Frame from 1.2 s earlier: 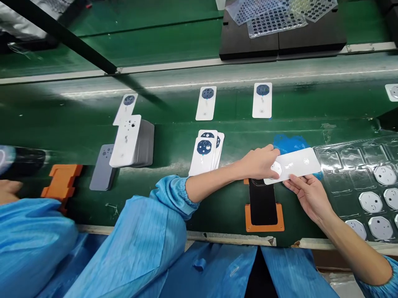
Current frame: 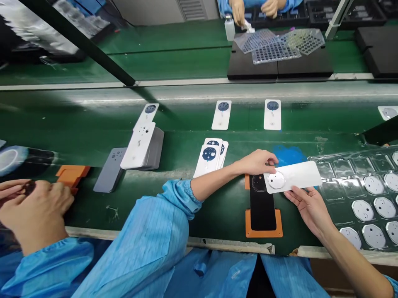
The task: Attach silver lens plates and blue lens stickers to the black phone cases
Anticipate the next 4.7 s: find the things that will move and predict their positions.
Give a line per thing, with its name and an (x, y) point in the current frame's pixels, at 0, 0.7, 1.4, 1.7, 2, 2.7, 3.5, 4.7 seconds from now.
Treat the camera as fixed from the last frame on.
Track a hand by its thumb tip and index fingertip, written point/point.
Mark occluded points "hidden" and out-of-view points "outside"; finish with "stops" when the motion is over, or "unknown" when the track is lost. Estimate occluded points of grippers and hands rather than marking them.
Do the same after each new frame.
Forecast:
white phone back cover with gray inner side: (293, 176) (311, 180) (325, 153) (337, 96) stops
white phone back cover with gray inner side: (272, 114) (272, 114) (272, 114) (272, 114) (280, 108) (285, 162) (230, 127) (227, 140)
round silver lens plate: (363, 210) (363, 210) hidden hidden hidden hidden (355, 176) (249, 183)
left hand: (279, 173)/(279, 164) (293, 185)/(296, 184) (284, 162)/(282, 161) (272, 179)/(274, 173) (268, 183)/(272, 170) (263, 160)/(269, 163) (234, 130)/(238, 128) (248, 146)/(249, 152)
right hand: (295, 185)/(297, 181) (311, 180)/(314, 176) (312, 155)/(317, 152) (321, 110)/(327, 113) (289, 104)/(295, 104) (335, 167)/(328, 158) (359, 178)/(360, 173) (264, 177)/(257, 171)

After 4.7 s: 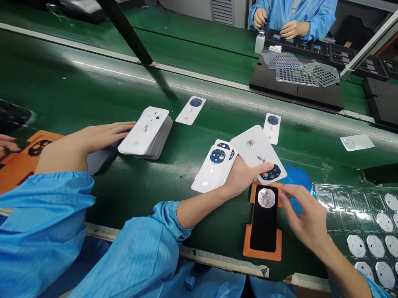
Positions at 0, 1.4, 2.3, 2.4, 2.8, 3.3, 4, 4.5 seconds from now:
white phone back cover with gray inner side: (259, 154) (282, 181) (271, 220) (272, 223) (268, 223) (265, 223) (263, 223) (301, 197)
round silver lens plate: (266, 198) (266, 198) hidden hidden hidden hidden hidden (287, 195)
left hand: (273, 163)/(269, 168) (281, 191)/(292, 168) (260, 212)/(275, 202) (262, 218)/(274, 208) (254, 215)/(266, 205) (252, 219)/(263, 203) (253, 227)/(262, 207) (285, 196)/(284, 183)
right hand: (281, 197)/(276, 189) (288, 173)/(285, 175) (303, 206)/(300, 199) (292, 217)/(284, 205) (284, 217)/(276, 207) (280, 220)/(269, 204) (281, 224)/(269, 207) (305, 206)/(300, 203)

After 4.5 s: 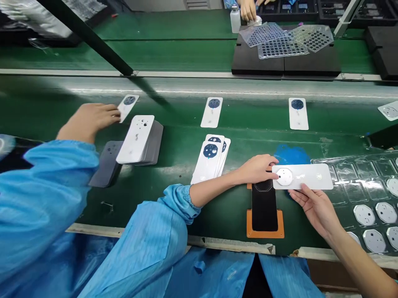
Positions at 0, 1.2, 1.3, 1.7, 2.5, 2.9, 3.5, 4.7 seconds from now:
white phone back cover with gray inner side: (302, 176) (331, 183) (326, 178) (307, 114) stops
white phone back cover with gray inner side: (206, 162) (206, 162) (206, 162) (206, 162) (206, 162) (249, 124) (224, 101) (271, 136)
round silver lens plate: (284, 176) hidden hidden (300, 113) stops
round silver lens plate: (353, 239) (353, 239) (353, 239) (353, 239) (353, 239) (350, 242) (356, 235) (263, 182)
blue protective film: hidden hidden hidden hidden hidden (270, 150) (252, 140) (271, 154)
left hand: (280, 177)/(280, 164) (295, 186)/(299, 190) (293, 180)/(293, 181) (243, 130)/(241, 115) (281, 157)/(291, 138) (275, 149)/(272, 143) (258, 129)/(249, 119) (272, 145)/(271, 150)
right hand: (302, 183)/(298, 181) (323, 185)/(316, 179) (318, 177)/(315, 173) (269, 125)/(273, 126) (323, 153)/(325, 154) (356, 251)/(357, 239) (354, 237)/(358, 235) (287, 175)/(285, 168)

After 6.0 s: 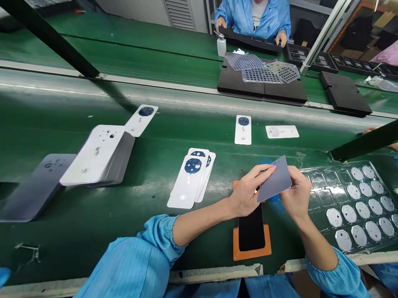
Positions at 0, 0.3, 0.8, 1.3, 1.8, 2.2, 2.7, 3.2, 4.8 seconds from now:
white phone back cover with gray inner side: (275, 179) (278, 180) (257, 158) (259, 221) (256, 220) (253, 220) (253, 220) (253, 218) hidden
left hand: (271, 188)/(281, 169) (272, 189)/(282, 169) (255, 164)/(259, 169) (242, 213)/(258, 201) (238, 218)/(251, 208) (237, 217)/(245, 203) stops
right hand: (278, 175)/(273, 173) (280, 175)/(275, 174) (284, 174)/(282, 178) (279, 204)/(269, 191) (268, 212)/(256, 202) (264, 214)/(252, 203) (264, 214)/(252, 200) (262, 215)/(253, 199) unknown

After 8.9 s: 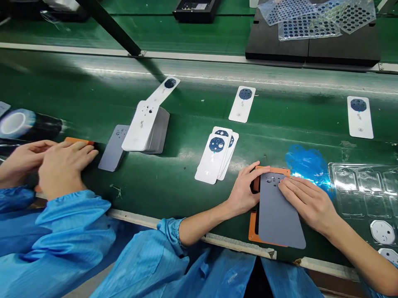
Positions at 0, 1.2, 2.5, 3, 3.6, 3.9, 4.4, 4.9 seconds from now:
white phone back cover with gray inner side: (279, 210) (273, 210) (268, 209) (270, 211) (270, 206) stops
white phone back cover with blue camera film: (359, 117) (359, 117) (367, 99) (220, 156) (221, 152) stops
left hand: (269, 193)/(270, 172) (263, 185)/(276, 177) (273, 194)/(276, 170) (272, 191)/(275, 170) (269, 188)/(274, 170) (268, 186)/(274, 171) (279, 188)/(277, 172) (269, 189)/(276, 169)
right hand: (289, 194)/(277, 189) (284, 205)/(274, 190) (370, 101)/(376, 109) (238, 150)/(241, 146) (280, 185)/(277, 172) stops

